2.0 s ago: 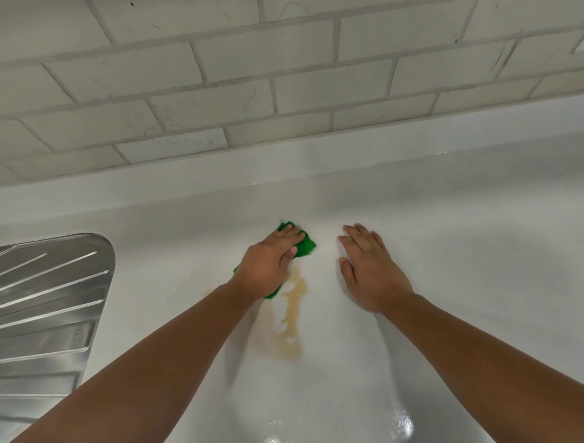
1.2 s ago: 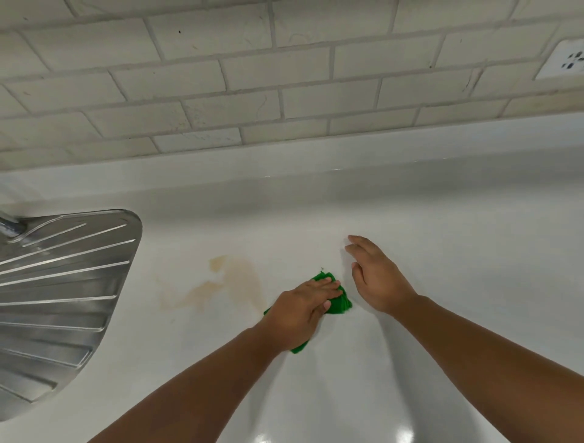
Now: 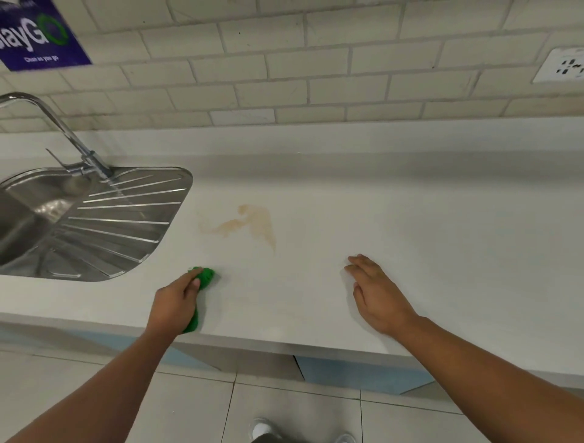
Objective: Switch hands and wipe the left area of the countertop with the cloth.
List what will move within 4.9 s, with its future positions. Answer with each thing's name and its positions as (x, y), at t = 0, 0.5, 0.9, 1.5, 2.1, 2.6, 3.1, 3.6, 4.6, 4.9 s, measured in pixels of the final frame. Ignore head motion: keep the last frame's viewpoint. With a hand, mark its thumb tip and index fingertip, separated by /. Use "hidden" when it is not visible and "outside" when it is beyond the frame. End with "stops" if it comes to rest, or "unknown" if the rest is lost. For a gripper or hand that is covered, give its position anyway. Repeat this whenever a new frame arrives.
green cloth: (193, 294) (272, 298) (336, 330) (161, 282) (189, 210) (244, 203) (272, 234) (249, 280) (222, 224) (227, 256)
left hand: (196, 282)/(200, 270) (280, 296)/(281, 278) (339, 337)/(352, 320) (167, 281)/(164, 263) (190, 213)/(192, 202) (246, 201)/(255, 190) (272, 236)/(286, 229) (246, 283)/(262, 277) (222, 224)/(232, 212) (223, 259)/(240, 251)
right hand: (357, 283)/(347, 264) (365, 293)/(358, 276) (389, 297)/(383, 277) (309, 287)/(314, 266) (294, 239)/(307, 228) (294, 239)/(306, 227) (294, 235)/(306, 226) (294, 235)/(306, 227) (270, 261)/(279, 250) (272, 274)/(282, 261)

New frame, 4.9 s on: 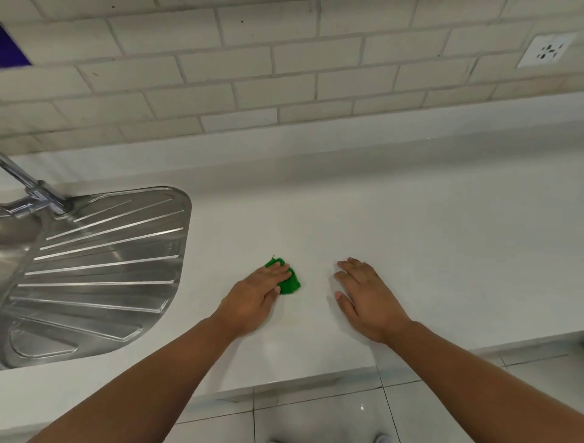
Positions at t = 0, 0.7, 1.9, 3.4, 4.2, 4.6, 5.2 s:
green cloth: (276, 281) (218, 316) (360, 330) (416, 272) (272, 232) (269, 222) (216, 267)
left hand: (276, 287)/(287, 273) (224, 318)/(213, 300) (362, 338)/(362, 308) (239, 312)/(238, 289) (195, 277)/(194, 259) (193, 272)/(194, 257) (163, 263)/(165, 248)
right hand: (339, 292)/(336, 275) (410, 297)/(393, 276) (498, 313)/(479, 280) (401, 273)/(405, 247) (251, 233)/(250, 212) (258, 228)/(251, 211) (202, 286)/(187, 267)

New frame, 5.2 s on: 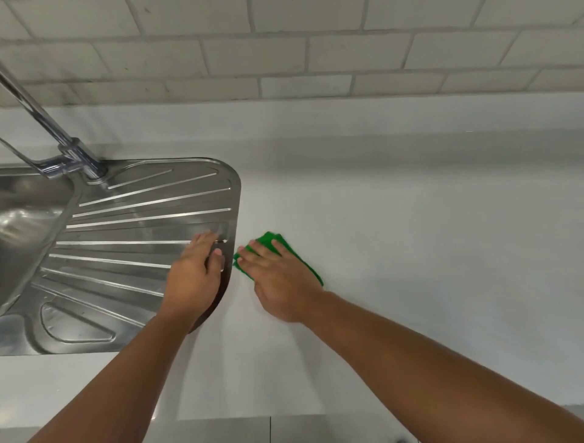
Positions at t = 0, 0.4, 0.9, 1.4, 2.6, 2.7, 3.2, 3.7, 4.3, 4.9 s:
green cloth: (274, 260) (290, 329) (304, 303) (380, 201) (425, 305) (430, 306) (561, 358) (345, 357) (303, 286) (275, 176)
left hand: (215, 251)/(216, 232) (236, 297)/(235, 278) (330, 291)/(282, 279) (397, 194)/(373, 178) (443, 305)/(409, 272) (453, 303)/(412, 274) (583, 365)/(565, 318) (362, 360)/(346, 315) (320, 284)/(290, 257) (284, 172)/(271, 159)
right hand: (258, 281)/(240, 257) (287, 339)/(260, 316) (439, 280)/(425, 266) outside/(583, 218) outside outside outside (509, 331)/(482, 295) (455, 245)/(432, 225) (403, 164)/(399, 155)

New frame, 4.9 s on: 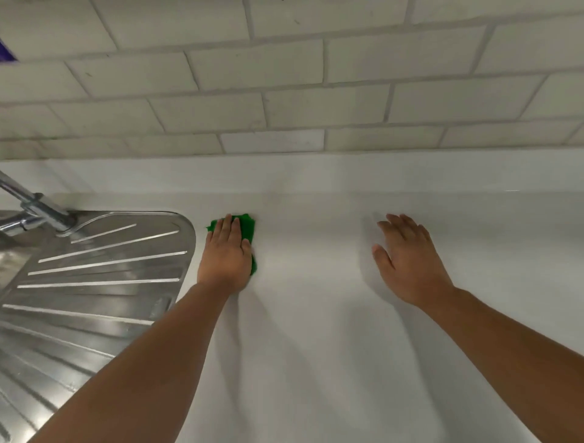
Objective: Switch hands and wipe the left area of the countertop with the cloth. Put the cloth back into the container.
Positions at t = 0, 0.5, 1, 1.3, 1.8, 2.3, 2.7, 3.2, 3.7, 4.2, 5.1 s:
green cloth: (234, 241) (308, 210) (476, 212) (559, 212) outside outside outside outside outside outside outside
left hand: (242, 239)/(233, 220) (318, 209)/(309, 188) (491, 212)/(482, 187) (579, 212)/(565, 188) outside outside outside outside outside outside outside
right hand: (379, 244)/(382, 226) (447, 239)/(448, 220) outside outside outside outside outside outside outside outside outside

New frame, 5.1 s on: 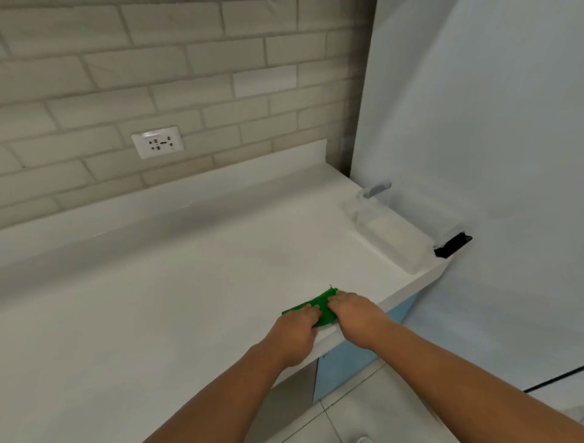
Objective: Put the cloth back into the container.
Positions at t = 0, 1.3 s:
green cloth: (316, 309) (401, 226)
left hand: (313, 324)/(321, 315) (387, 218)/(398, 224)
right hand: (347, 315)/(332, 308) (418, 228)/(422, 226)

